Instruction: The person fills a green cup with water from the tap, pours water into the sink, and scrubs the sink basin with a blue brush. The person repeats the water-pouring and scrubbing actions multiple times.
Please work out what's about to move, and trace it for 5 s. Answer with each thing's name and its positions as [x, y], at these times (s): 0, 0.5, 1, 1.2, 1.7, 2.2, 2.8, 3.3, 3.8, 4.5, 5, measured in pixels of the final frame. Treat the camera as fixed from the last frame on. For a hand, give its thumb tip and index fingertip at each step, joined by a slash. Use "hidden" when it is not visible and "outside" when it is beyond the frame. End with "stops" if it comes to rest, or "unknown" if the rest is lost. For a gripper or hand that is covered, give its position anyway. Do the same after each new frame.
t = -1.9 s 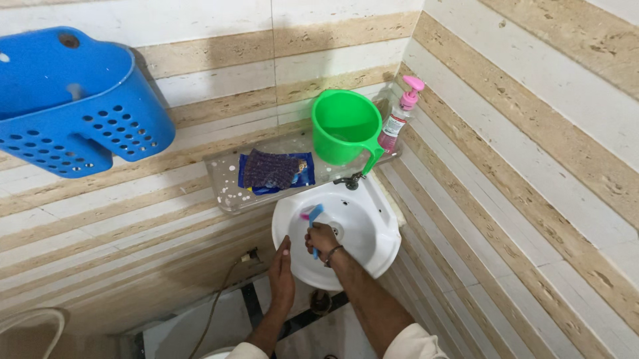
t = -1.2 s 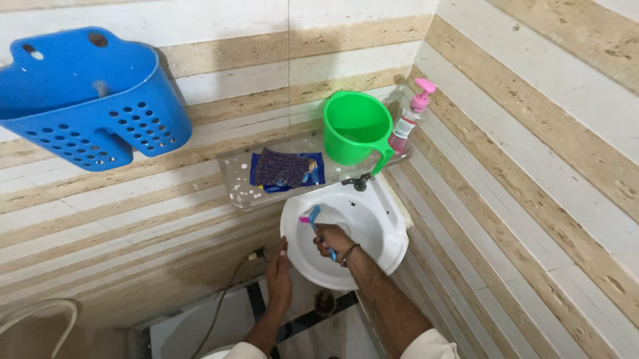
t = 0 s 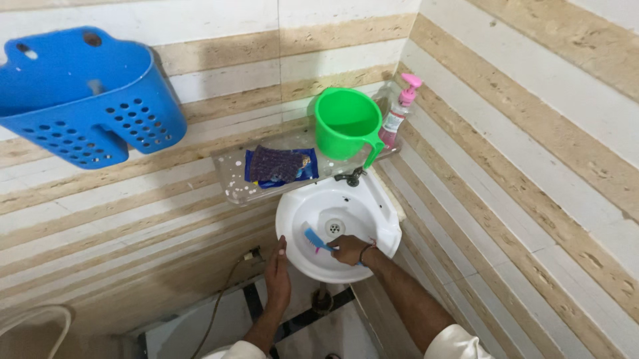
blue scrub brush: [318, 241] [329, 243] [323, 236] [324, 237] [327, 220] [322, 230] [318, 242] [322, 234] [326, 233] [317, 232] [317, 232]
right hand: [335, 254]/[330, 247] [351, 256]/[339, 249] [344, 248]/[334, 243] [344, 249]/[336, 244] [348, 235]/[343, 230] [337, 248]/[334, 244] [332, 254]/[328, 250] [334, 240]/[328, 238] [340, 245]/[341, 244] [335, 250]/[331, 242] [335, 246]/[328, 239]

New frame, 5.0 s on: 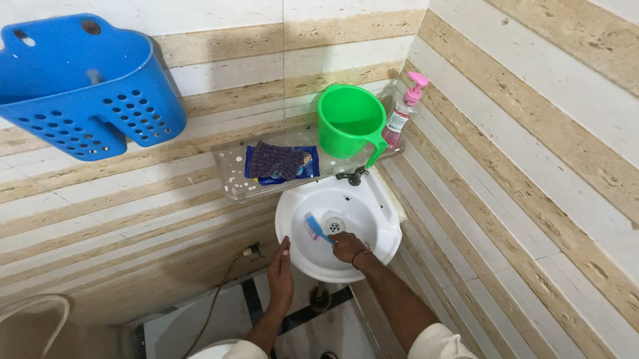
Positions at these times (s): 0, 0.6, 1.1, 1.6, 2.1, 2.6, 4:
blue scrub brush: [318, 230] [328, 223] [325, 226] [339, 207] [348, 204] [355, 234] [357, 233]
right hand: [336, 245]/[329, 238] [338, 242]/[339, 237] [348, 245]/[336, 230] [356, 213]/[352, 211] [366, 215]/[363, 208] [370, 238]/[371, 239] [378, 238]/[379, 236]

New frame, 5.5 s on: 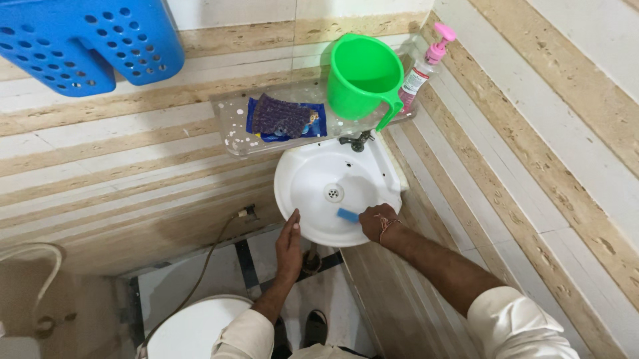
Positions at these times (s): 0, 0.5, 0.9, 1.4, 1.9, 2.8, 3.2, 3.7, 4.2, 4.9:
blue scrub brush: [352, 217] [352, 209] [344, 211] [322, 216] [335, 203] [331, 188] [313, 214] [318, 193] [308, 193] [331, 189]
right hand: [366, 222]/[366, 223] [367, 214]/[368, 214] [353, 224]/[355, 227] [339, 222]/[334, 222] [352, 222]/[352, 219] [340, 202]/[340, 201] [332, 225]/[325, 223] [330, 208]/[330, 207] [319, 208]/[315, 214] [337, 206]/[338, 206]

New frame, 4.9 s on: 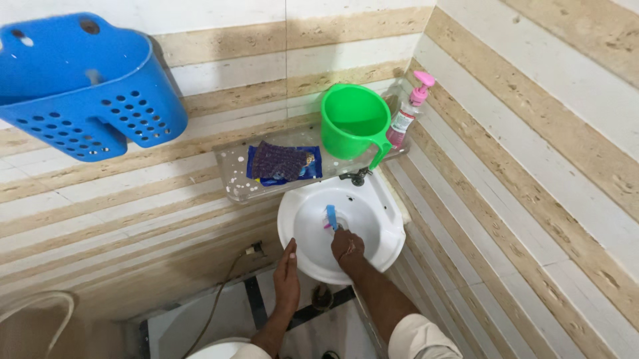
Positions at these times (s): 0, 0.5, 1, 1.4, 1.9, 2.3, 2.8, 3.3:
blue scrub brush: [332, 220] [322, 238] [341, 214] [350, 230] [343, 234] [336, 240] [313, 226] [278, 161]
left hand: [292, 256]/[292, 242] [297, 252]/[298, 239] [298, 255]/[300, 242] [300, 254]/[301, 241] [304, 256]/[306, 243] [305, 262]/[305, 243] [288, 261]/[287, 234] [270, 227]/[266, 202]
right hand: [340, 237]/[340, 237] [337, 256]/[337, 252] [360, 230]/[353, 216] [355, 243]/[357, 246] [357, 260]/[355, 245] [352, 271]/[349, 250] [335, 263]/[328, 232] [303, 187]/[292, 166]

